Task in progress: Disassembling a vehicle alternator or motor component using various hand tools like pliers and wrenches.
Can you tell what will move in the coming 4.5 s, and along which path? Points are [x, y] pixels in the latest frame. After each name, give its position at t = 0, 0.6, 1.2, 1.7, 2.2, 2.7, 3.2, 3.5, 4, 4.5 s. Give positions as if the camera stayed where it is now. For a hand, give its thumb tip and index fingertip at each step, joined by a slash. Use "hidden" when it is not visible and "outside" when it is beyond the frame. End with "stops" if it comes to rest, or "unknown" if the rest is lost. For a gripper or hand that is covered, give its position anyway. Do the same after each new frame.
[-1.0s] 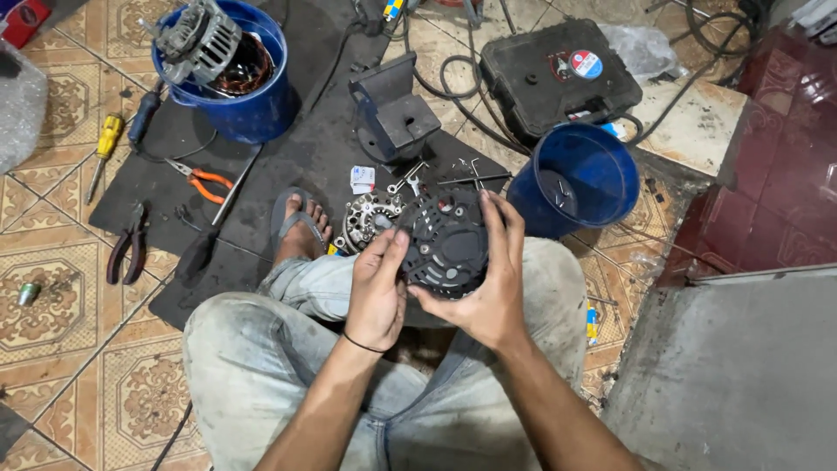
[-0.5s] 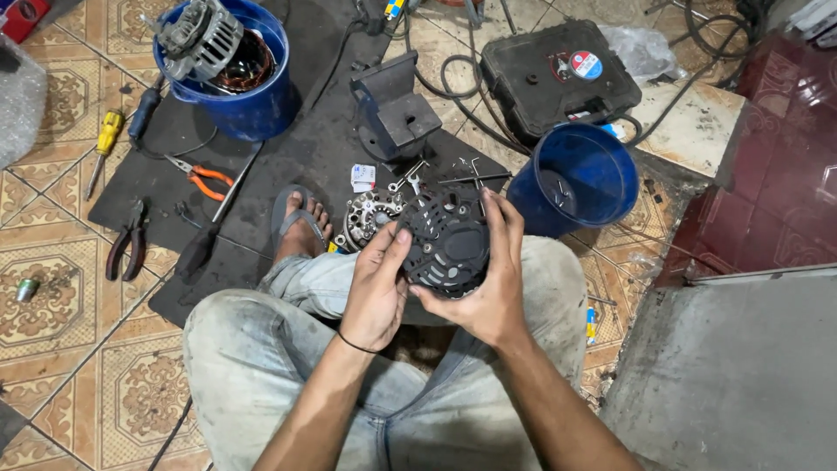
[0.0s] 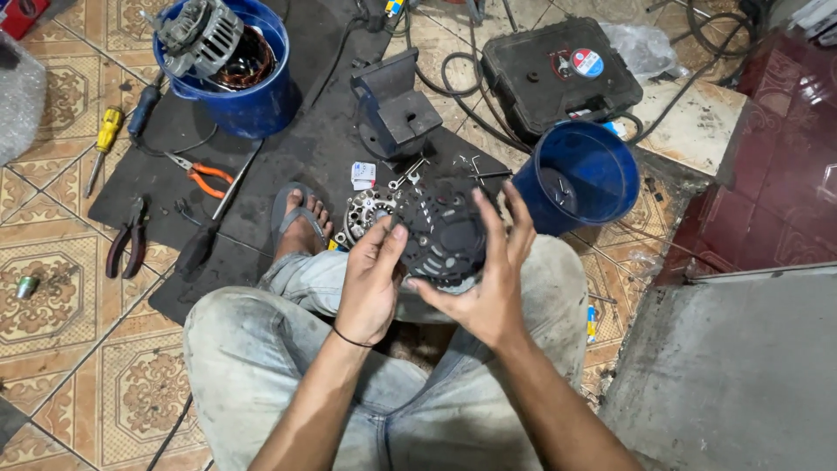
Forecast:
black plastic alternator cover: [442, 234] [435, 223] [437, 215] [436, 217] [436, 218] [443, 239] [422, 217] [480, 257] [471, 275] [464, 278]
left hand: [398, 227]/[411, 223] [405, 235]/[412, 222] [412, 239]/[414, 222] [410, 239]/[412, 225] [379, 221]/[395, 215] [380, 230]/[393, 220] [425, 281]/[404, 235] [486, 326]/[488, 316] [470, 340]/[475, 319] [468, 344]/[467, 325]
right hand: [410, 281]/[470, 195] [412, 274]/[426, 240] [417, 271]/[428, 237] [416, 273]/[439, 239] [434, 263]/[467, 234] [474, 247]/[475, 208] [521, 225]/[512, 178] [577, 230]/[509, 203] [554, 259]/[500, 232] [543, 254]/[486, 244]

